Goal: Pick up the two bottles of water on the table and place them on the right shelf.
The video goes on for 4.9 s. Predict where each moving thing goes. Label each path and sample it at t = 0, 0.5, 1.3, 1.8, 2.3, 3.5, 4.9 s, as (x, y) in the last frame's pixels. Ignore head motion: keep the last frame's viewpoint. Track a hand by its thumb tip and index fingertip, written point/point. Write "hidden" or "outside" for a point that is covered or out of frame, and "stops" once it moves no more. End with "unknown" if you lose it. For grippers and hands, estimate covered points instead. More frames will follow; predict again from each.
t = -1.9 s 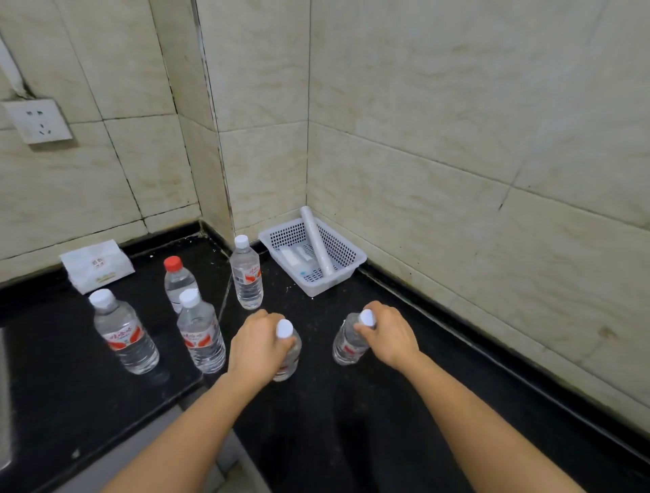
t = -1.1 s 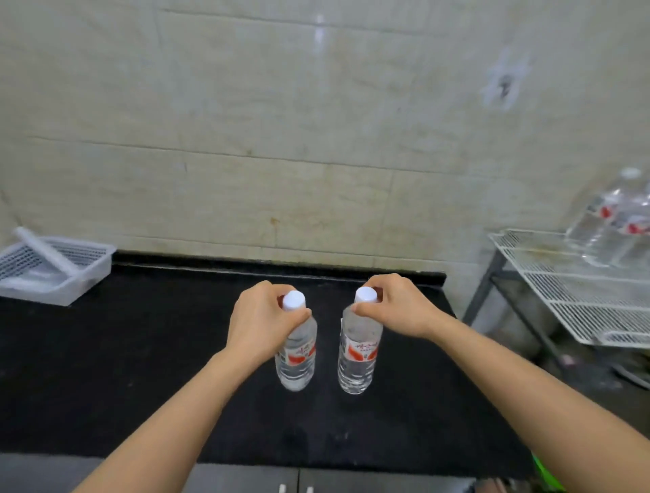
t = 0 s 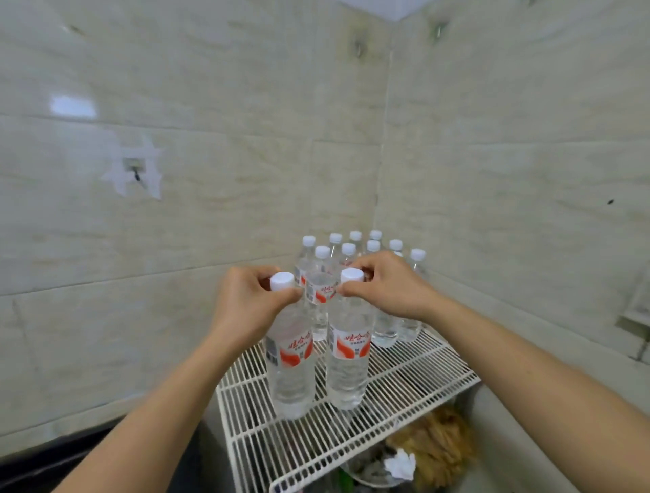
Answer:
clear water bottle with white cap: (289, 348) (337, 310) (341, 308) (341, 302) stops
clear water bottle with white cap: (349, 341) (371, 304) stops
left hand: (301, 290)/(295, 295) (347, 268)/(337, 273) (353, 268)/(348, 266) (338, 299)/(324, 281) (200, 457)/(182, 433) unknown
right hand: (336, 287)/(363, 288) (364, 267)/(385, 264) (360, 267)/(373, 270) (371, 272)/(372, 257) (243, 423)/(242, 400) unknown

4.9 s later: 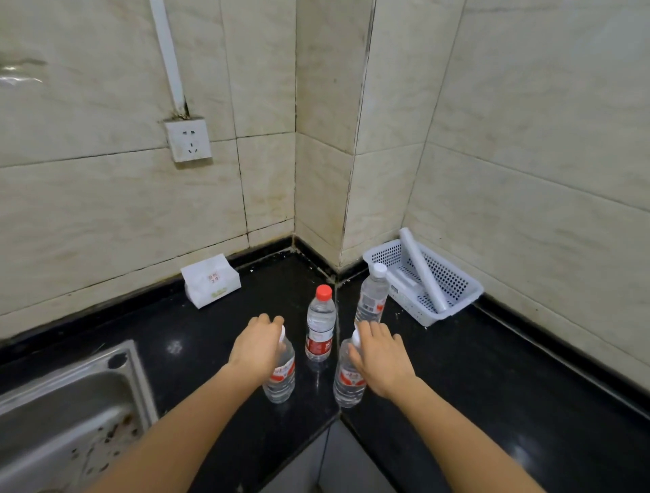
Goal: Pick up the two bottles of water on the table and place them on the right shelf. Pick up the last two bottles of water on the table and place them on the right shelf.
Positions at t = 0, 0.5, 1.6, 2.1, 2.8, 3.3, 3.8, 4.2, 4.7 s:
clear water bottle with white cap: (279, 368) (359, 422) hidden hidden hidden hidden hidden hidden hidden
clear water bottle with white cap: (350, 372) (425, 422) hidden hidden hidden hidden hidden hidden hidden
left hand: (284, 340)/(280, 321) (368, 396)/(354, 398) unknown
right hand: (348, 340)/(357, 330) (433, 397)/(443, 389) unknown

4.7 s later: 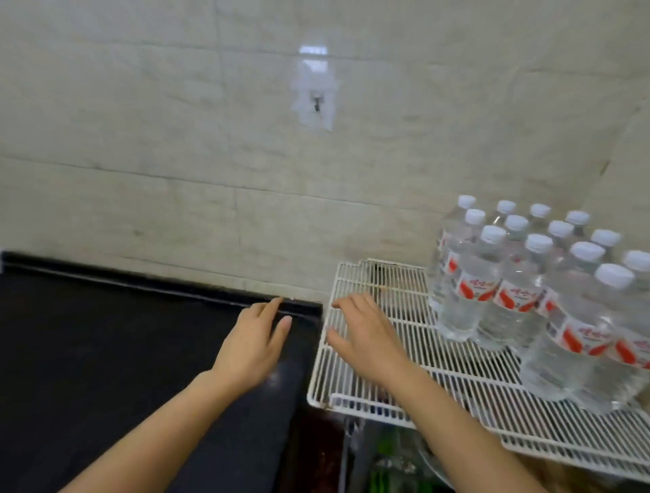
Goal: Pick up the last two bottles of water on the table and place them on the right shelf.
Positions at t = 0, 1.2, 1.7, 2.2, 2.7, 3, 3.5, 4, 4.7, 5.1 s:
water bottle with red cap: hidden outside outside outside outside outside outside outside (300, 292) (437, 310)
clear water bottle with white cap: hidden outside outside outside outside outside outside (52, 374) (385, 316) (505, 328)
left hand: (288, 315)/(280, 290) outside outside outside outside outside outside outside (318, 237)/(314, 235) (470, 265)/(461, 261)
right hand: (327, 322)/(331, 298) outside outside outside outside outside outside outside/(5, 320) (368, 232)/(412, 254) (507, 267)/(544, 274)

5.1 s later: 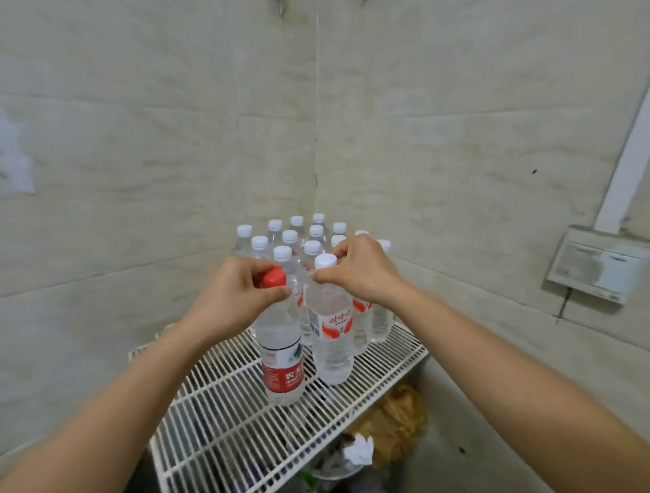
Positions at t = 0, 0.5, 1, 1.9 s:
water bottle with red cap: (280, 340) (302, 319) stops
clear water bottle with white cap: (331, 321) (336, 306) (331, 308) (330, 308)
left hand: (292, 289)/(282, 288) (308, 276)/(308, 253) (311, 271)/(297, 266) (310, 263)/(298, 252)
right hand: (315, 276)/(340, 272) (326, 266)/(353, 262) (319, 267)/(346, 263) (316, 266)/(344, 261)

